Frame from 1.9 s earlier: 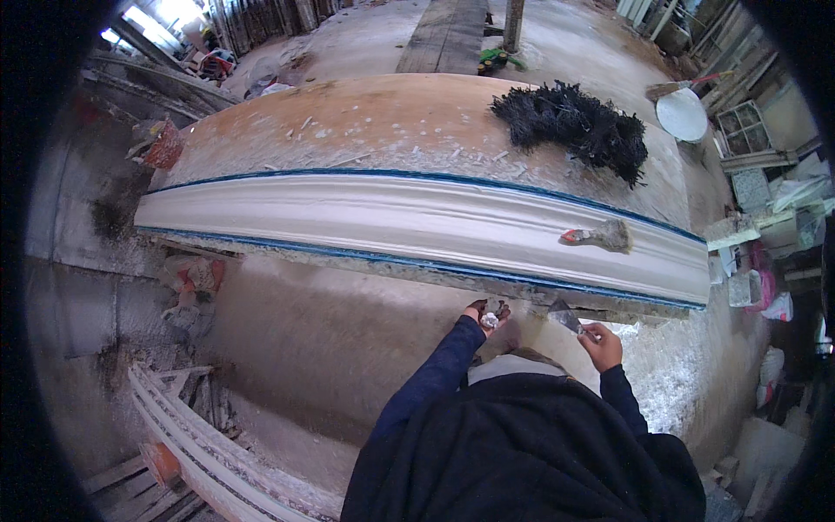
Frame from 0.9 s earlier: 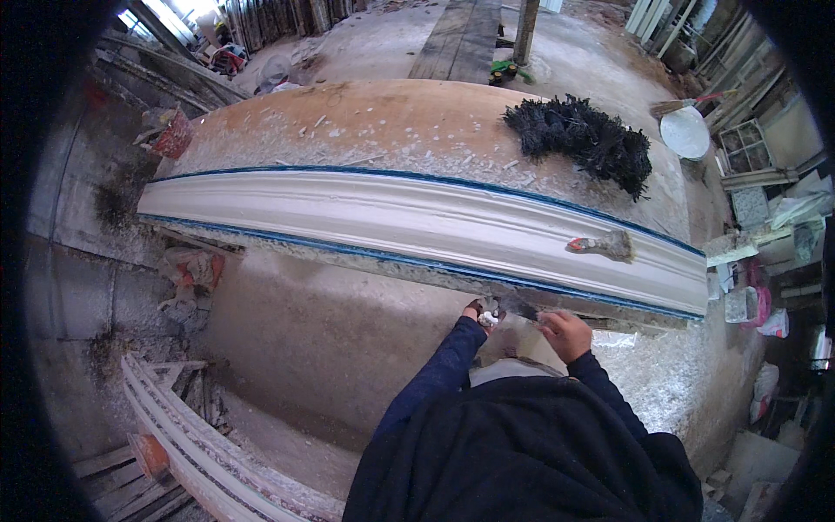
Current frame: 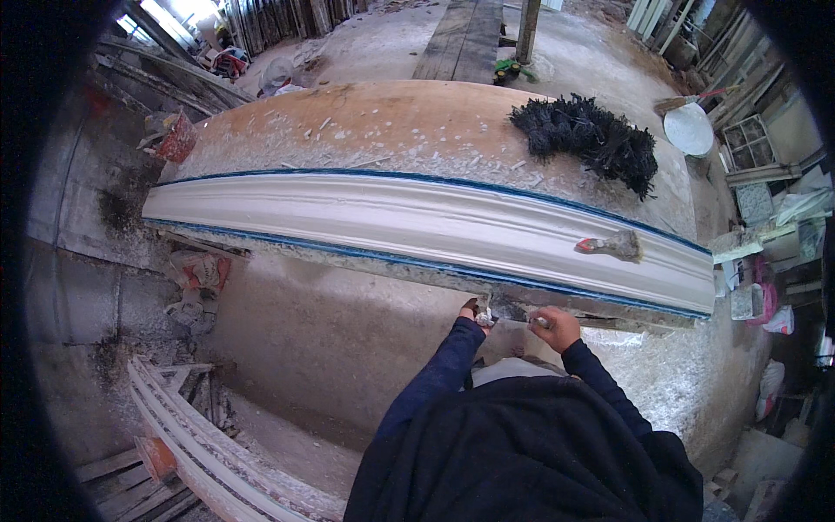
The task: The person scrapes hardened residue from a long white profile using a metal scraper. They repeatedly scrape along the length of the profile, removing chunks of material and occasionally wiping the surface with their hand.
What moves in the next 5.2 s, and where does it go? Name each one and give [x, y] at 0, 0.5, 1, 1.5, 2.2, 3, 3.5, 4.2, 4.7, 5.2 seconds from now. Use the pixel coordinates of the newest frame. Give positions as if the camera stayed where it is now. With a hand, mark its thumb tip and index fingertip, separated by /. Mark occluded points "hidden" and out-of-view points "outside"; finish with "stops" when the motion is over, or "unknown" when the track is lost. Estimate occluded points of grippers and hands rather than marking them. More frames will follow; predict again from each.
metal scraper: [521, 315] [576, 318] [665, 389] [673, 436] [672, 361] [522, 298] [521, 302] [516, 300] [510, 299] [498, 296]
handful of white plaster scraps: [484, 316] [487, 324] [605, 365] hidden hidden hidden hidden hidden hidden hidden
left hand: [475, 297]/[485, 296] [484, 305]/[499, 310] [609, 349]/[615, 358] [689, 312]/[692, 315] [579, 329]/[587, 326] [467, 294]/[488, 293] [465, 290]/[481, 294] [463, 293]/[478, 294] [461, 294]/[472, 295] [449, 292]/[461, 294]
right hand: [533, 326]/[536, 317] [585, 342]/[589, 332] [661, 405]/[662, 401] [668, 447]/[669, 444] [673, 378]/[677, 367] [536, 314]/[538, 301] [538, 318]/[541, 308] [529, 317]/[531, 304] [517, 315]/[519, 303] [508, 312]/[506, 291]

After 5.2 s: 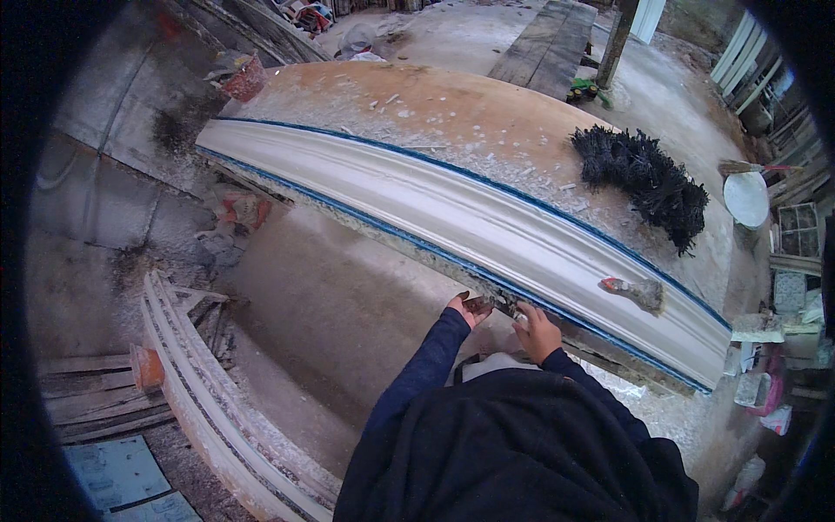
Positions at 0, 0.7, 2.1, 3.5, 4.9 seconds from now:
metal scraper: [510, 308] [473, 304] [676, 430] [525, 311] [486, 298]
handful of white plaster scraps: [478, 305] [462, 295] hidden hidden hidden
left hand: [467, 291]/[478, 296] [460, 284]/[469, 287] [693, 398]/[683, 394] [414, 366]/[424, 357] [456, 282]/[461, 287]
right hand: [515, 327]/[519, 305] [493, 330]/[478, 304] [662, 441]/[676, 428] [534, 331]/[538, 323] [494, 318]/[493, 310]

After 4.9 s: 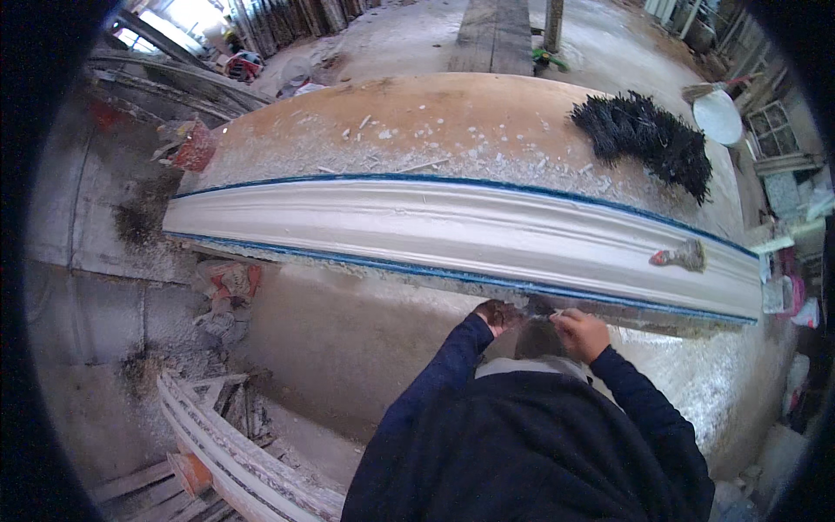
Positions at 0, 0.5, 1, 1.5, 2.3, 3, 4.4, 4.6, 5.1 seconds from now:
metal scraper: [545, 311] [541, 307] [527, 309] [527, 306] [561, 321] [490, 311] [528, 302] [523, 305] [506, 319]
handful of white plaster scraps: hidden hidden [492, 309] [482, 306] [493, 312] [478, 308] [474, 302] [472, 302] [481, 305]
left hand: [500, 299]/[507, 303] [507, 297]/[522, 301] [491, 298]/[505, 300] [480, 293]/[498, 293] [491, 300]/[509, 306] [478, 291]/[495, 291] [472, 290]/[489, 293] stops
right hand: [560, 329]/[556, 320] [556, 324]/[553, 316] [543, 324]/[542, 317] [540, 325]/[538, 315] [572, 337]/[574, 331] [508, 327]/[508, 319] [540, 316]/[544, 312] [533, 320]/[536, 315] [521, 336]/[523, 329]

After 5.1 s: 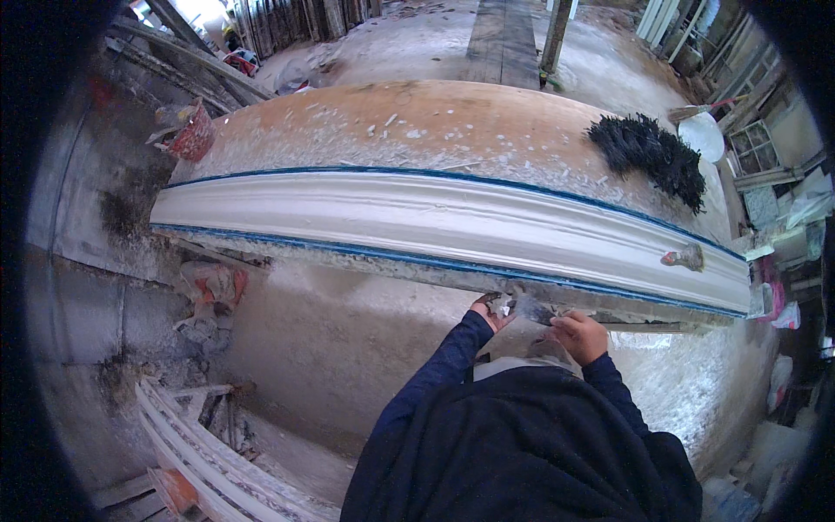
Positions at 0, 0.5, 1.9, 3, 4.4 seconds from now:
metal scraper: [539, 315] [518, 311] [522, 295] [501, 301] [403, 303]
handful of white plaster scraps: [500, 307] [494, 308] [474, 306] [483, 305] [369, 388]
left hand: [492, 292]/[506, 292] [490, 292]/[504, 289] [467, 292]/[485, 290] [473, 291]/[486, 287] [357, 389]/[359, 373]
right hand: [554, 330]/[555, 323] [539, 322]/[538, 315] [532, 308]/[536, 304] [503, 314]/[506, 284] [410, 314]/[399, 307]

